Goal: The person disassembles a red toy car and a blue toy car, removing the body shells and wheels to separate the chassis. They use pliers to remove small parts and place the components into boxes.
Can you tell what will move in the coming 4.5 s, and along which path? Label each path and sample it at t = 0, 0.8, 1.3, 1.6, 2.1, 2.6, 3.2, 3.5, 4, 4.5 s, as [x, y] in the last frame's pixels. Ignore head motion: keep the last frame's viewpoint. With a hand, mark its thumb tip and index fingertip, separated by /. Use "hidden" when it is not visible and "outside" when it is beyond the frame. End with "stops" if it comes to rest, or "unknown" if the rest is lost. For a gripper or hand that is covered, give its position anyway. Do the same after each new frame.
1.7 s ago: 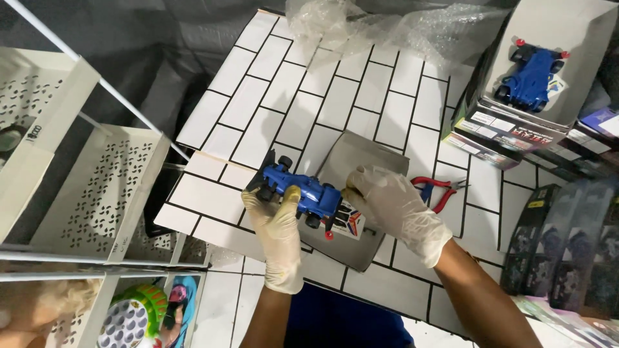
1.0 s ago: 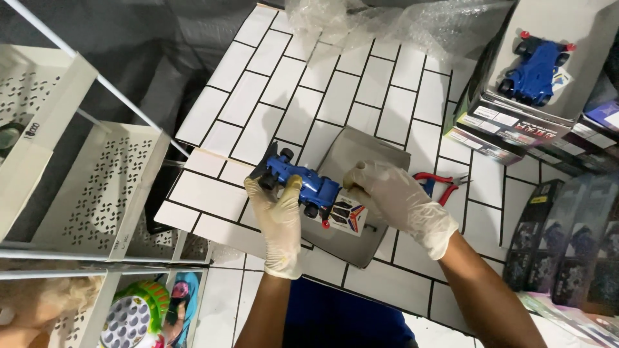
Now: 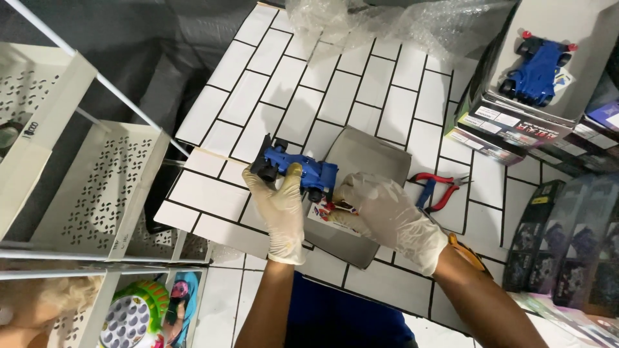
blue toy car body shell: [305, 171] [317, 182] [315, 181] [313, 185] [353, 174] [361, 161] [334, 167] [330, 178] [331, 184] [329, 188]
black toy car chassis: [295, 178] [306, 185] [307, 193] [304, 193] [332, 211] [344, 214] [333, 206] stops
small blue spoiler piece: [329, 176] hidden hidden hidden hidden hidden [343, 203] [342, 215] [337, 225] [333, 229]
black wheel with metal axle: [267, 174] [285, 178] [285, 178] [284, 174] hidden hidden hidden hidden hidden hidden
black toy wheel: [280, 145] [305, 152] [310, 156] [311, 158] [333, 176] [354, 193] hidden hidden hidden hidden
small red roller: [326, 209] hidden hidden hidden hidden [370, 198] stops
left hand: [300, 163]/[270, 157] [314, 172]/[291, 157] [299, 170]/[289, 159] [298, 165]/[295, 163] [332, 176]/[327, 170] [338, 186]/[330, 176] [338, 161]/[341, 145] [337, 164]/[337, 145] [335, 169]/[346, 147] [334, 172]/[347, 160]
right hand: [335, 214]/[341, 195] [333, 205]/[329, 177] [331, 208]/[333, 184] [328, 217]/[321, 197] [364, 201]/[358, 179] [374, 190]/[372, 170] [340, 207]/[334, 187] [347, 218]/[330, 204] [345, 223]/[325, 212] [340, 228]/[327, 219]

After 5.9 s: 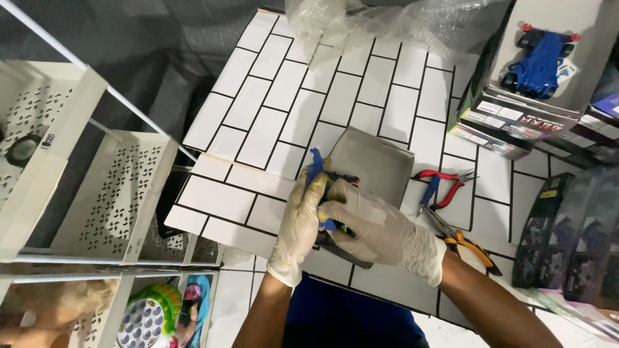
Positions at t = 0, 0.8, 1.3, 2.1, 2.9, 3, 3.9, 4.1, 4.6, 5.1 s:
blue toy car body shell: [320, 189] [314, 187] [311, 193] [308, 194] [247, 271] [242, 269] [195, 253] [210, 250] [178, 251] [348, 203]
small blue spoiler piece: [330, 225] [326, 224] [329, 230] [327, 221] [333, 221] [332, 227] [312, 246] [312, 253] [332, 243] [358, 216]
left hand: [323, 173]/[331, 157] [312, 171]/[325, 156] [317, 179]/[325, 166] [311, 177]/[318, 159] [313, 277]/[248, 198] [300, 266]/[254, 178] [272, 208]/[297, 174] [287, 210]/[310, 186] [280, 199]/[306, 189] [389, 200]/[370, 190]
right hand: [334, 224]/[323, 218] [334, 223]/[322, 217] [342, 226]/[326, 222] [334, 223]/[318, 212] [333, 247]/[324, 197] [333, 251]/[319, 204] [310, 243]/[293, 236] [317, 248]/[295, 247] [313, 252]/[310, 238] [385, 181]/[388, 156]

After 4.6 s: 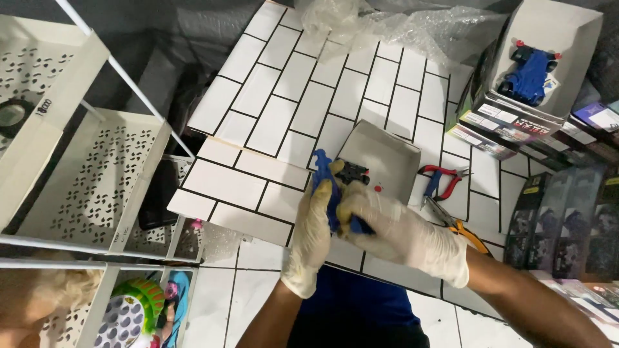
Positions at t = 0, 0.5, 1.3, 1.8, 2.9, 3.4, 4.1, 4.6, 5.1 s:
blue toy car body shell: [326, 189] [388, 180] [393, 217] stops
black toy car chassis: [349, 187] [349, 187] [354, 195] [357, 186] [363, 182] [364, 195] [372, 197] [360, 193] [367, 197]
small blue spoiler piece: [358, 225] [378, 202] [404, 172] stops
black wheel with metal axle: hidden hidden hidden hidden [349, 174] [343, 181] [352, 184] [341, 179] [310, 186]
black toy wheel: [363, 178] hidden hidden [362, 162] [388, 163] [393, 170] [393, 168] [397, 161] [393, 161]
left hand: [324, 176]/[342, 170] [415, 185]/[386, 179] [358, 210]/[346, 188] [356, 199]/[351, 178] [377, 199]/[366, 174] [370, 179]/[365, 179] [371, 180]/[369, 181] [361, 177]/[358, 175] [325, 185]/[328, 183]
right hand: [342, 233]/[340, 220] [404, 170]/[405, 147] [357, 193]/[364, 186] [360, 184]/[361, 176] [369, 165]/[370, 160] [376, 166]/[375, 179] [384, 165]/[379, 168] [382, 163]/[373, 157] [377, 162]/[378, 149]

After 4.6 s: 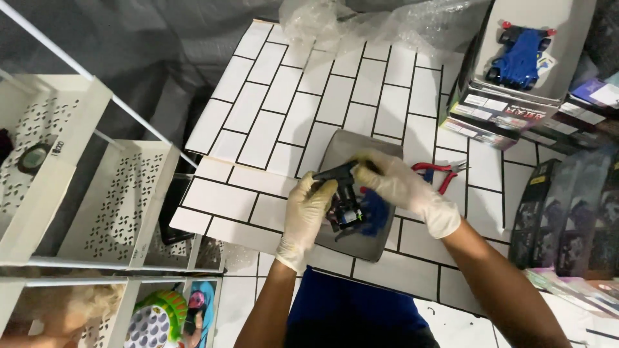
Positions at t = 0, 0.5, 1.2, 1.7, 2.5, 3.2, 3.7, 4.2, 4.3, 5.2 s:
black toy car chassis: [343, 199] [354, 207] stops
black wheel with metal axle: [316, 189] [285, 198] [329, 203] [332, 201] [337, 190] [340, 195] [343, 216] [296, 249] [312, 240] [339, 192]
black toy wheel: [369, 166] [374, 165] [354, 182] [358, 181] [384, 163] [365, 167] stops
left hand: [336, 185]/[333, 183] [299, 196]/[302, 194] [345, 194]/[339, 190] [350, 189]/[346, 184] [343, 193]/[352, 180] [355, 193]/[351, 188] [360, 215]/[346, 208] [312, 237]/[297, 225] [333, 235]/[314, 227] [339, 188]/[337, 189]
right hand: [348, 171]/[348, 163] [355, 168]/[359, 154] [348, 185]/[349, 174] [357, 184]/[356, 173] [391, 166]/[380, 158] [357, 188]/[359, 186] [364, 200]/[355, 203] [376, 186]/[367, 175] [382, 187]/[378, 180] [352, 185]/[348, 174]

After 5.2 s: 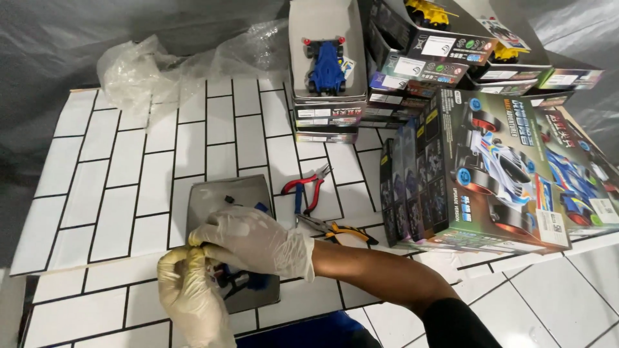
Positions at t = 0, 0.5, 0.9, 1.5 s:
black wheel with metal axle: [193, 259] [193, 260] [196, 257] [207, 233]
left hand: [195, 253]/[193, 255] [203, 250]/[201, 253] [209, 244]/[209, 246] [219, 227]/[221, 220]
right hand: [202, 248]/[195, 238] [204, 243]/[200, 235] [217, 233]/[205, 228] [252, 199]/[237, 199]

